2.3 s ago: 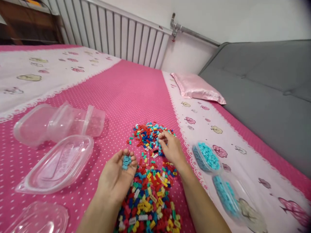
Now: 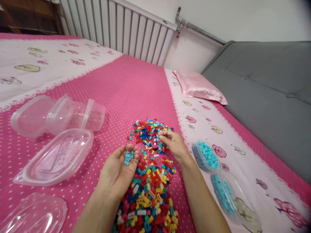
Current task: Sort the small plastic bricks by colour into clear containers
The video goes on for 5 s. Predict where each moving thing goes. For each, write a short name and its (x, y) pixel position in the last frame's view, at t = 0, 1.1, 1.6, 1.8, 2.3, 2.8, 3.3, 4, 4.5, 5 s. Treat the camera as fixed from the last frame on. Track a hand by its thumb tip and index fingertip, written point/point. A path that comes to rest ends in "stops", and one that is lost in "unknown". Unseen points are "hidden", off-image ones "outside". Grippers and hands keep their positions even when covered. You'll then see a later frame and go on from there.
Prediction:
handful of light blue bricks: (128, 157) (122, 157) (122, 157) (122, 156) (123, 157) (122, 157) (124, 157) (134, 161) (120, 158) (131, 165)
right hand: (160, 136)/(159, 136) (168, 146)/(162, 144) (161, 149)/(157, 144) (160, 149)/(158, 144) (160, 148)/(157, 144) (160, 146)/(158, 143) (159, 145)/(158, 141) (162, 142)/(157, 133) (162, 147)/(158, 146) (158, 152)/(154, 149)

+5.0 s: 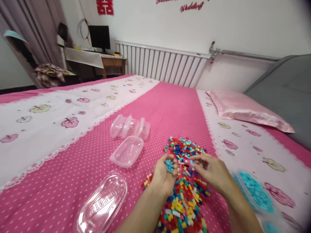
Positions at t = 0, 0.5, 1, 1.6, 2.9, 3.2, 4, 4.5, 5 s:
handful of light blue bricks: (169, 166) (191, 203) outside outside hidden hidden hidden hidden hidden
large pile of multicoloured bricks: (182, 202) (182, 202) (182, 202) (182, 202) (182, 202) (177, 210) (178, 212) (178, 206) (180, 202)
left hand: (169, 156)/(171, 156) (189, 185)/(197, 191) unknown
right hand: (191, 163)/(188, 160) (237, 229)/(219, 193) outside outside (203, 166)/(197, 160) (196, 163)/(189, 157) (184, 164)/(176, 154) (188, 171)/(177, 166) (216, 166)/(211, 155)

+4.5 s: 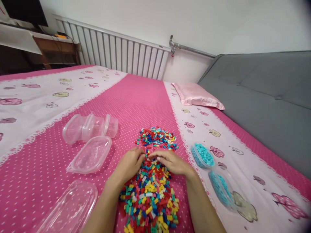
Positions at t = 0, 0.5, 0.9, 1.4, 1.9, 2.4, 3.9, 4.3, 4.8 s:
left hand: (144, 155)/(146, 157) (144, 153)/(145, 154) (143, 154)/(145, 154) (143, 153)/(145, 153) (142, 154)/(144, 154) (143, 154)/(145, 154) (146, 152)/(144, 142) (145, 151)/(146, 144) (147, 154)/(150, 147)
right hand: (156, 160)/(147, 159) (181, 148)/(177, 140) (175, 147)/(172, 144) (178, 147)/(171, 142) (178, 148)/(169, 142) (173, 146)/(167, 142) (158, 148)/(153, 145) stops

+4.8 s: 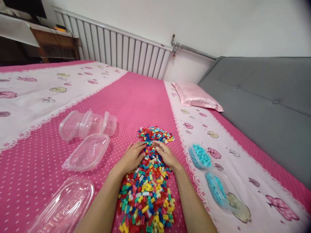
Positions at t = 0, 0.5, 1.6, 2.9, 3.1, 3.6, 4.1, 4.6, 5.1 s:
large pile of multicoloured bricks: (147, 192) (147, 195) (146, 193) (142, 187) stops
left hand: (145, 153)/(148, 146) (145, 154)/(146, 145) (143, 158)/(146, 157) (135, 143)/(135, 147) stops
right hand: (156, 147)/(152, 142) (155, 148)/(151, 143) (151, 162)/(141, 154) (157, 143)/(154, 141) (158, 143)/(156, 142) (157, 146)/(156, 141) (154, 145)/(154, 141) stops

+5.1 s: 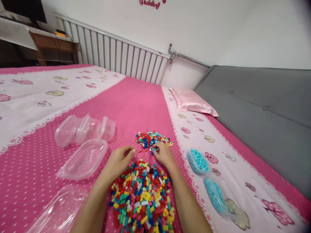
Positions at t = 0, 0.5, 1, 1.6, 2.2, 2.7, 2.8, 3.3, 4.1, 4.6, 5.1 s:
small bunch of light blue bricks: hidden hidden hidden (147, 151) (132, 157) (137, 159) (139, 159) (133, 158) (137, 158) (130, 158) (127, 159)
left hand: (136, 150)/(137, 154) (137, 150)/(137, 154) (142, 146)/(144, 148) (138, 151)/(145, 147) (132, 151)/(132, 150) (134, 152)/(139, 147) (136, 151)/(143, 147) (131, 151)/(134, 150) (134, 150)/(140, 146) (130, 151)/(130, 151) (130, 151)/(128, 152)
right hand: (155, 151)/(152, 148) (154, 151)/(152, 148) (155, 151)/(153, 149) (149, 153)/(145, 147) (162, 156)/(155, 154) (157, 150)/(154, 148) (153, 151)/(149, 148) (156, 145)/(153, 143) (152, 145)/(146, 140) (162, 149)/(154, 148) (154, 149)/(149, 144)

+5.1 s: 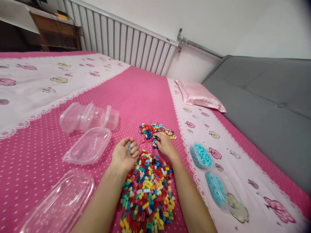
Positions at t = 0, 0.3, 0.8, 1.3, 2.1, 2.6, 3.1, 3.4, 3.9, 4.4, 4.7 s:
small bunch of light blue bricks: (130, 148) (129, 148) (130, 147) (129, 148) (137, 149) (131, 150) (130, 149) (131, 148) (131, 151) (133, 149) (140, 150)
left hand: (132, 140)/(130, 141) (132, 140)/(130, 141) (132, 140)/(130, 141) (132, 140)/(130, 141) (135, 141)/(141, 137) (135, 140)/(133, 142) (132, 138)/(130, 143) (133, 138)/(131, 143) (134, 140)/(132, 141) (134, 141)/(135, 140) (139, 142)/(146, 137)
right hand: (157, 141)/(152, 136) (157, 140)/(153, 136) (159, 138)/(157, 138) (158, 141)/(154, 137) (157, 135)/(155, 132) (162, 140)/(158, 139) (155, 143)/(150, 140) (154, 144)/(151, 141) (159, 138)/(155, 136) (156, 139)/(154, 139) (154, 138)/(150, 133)

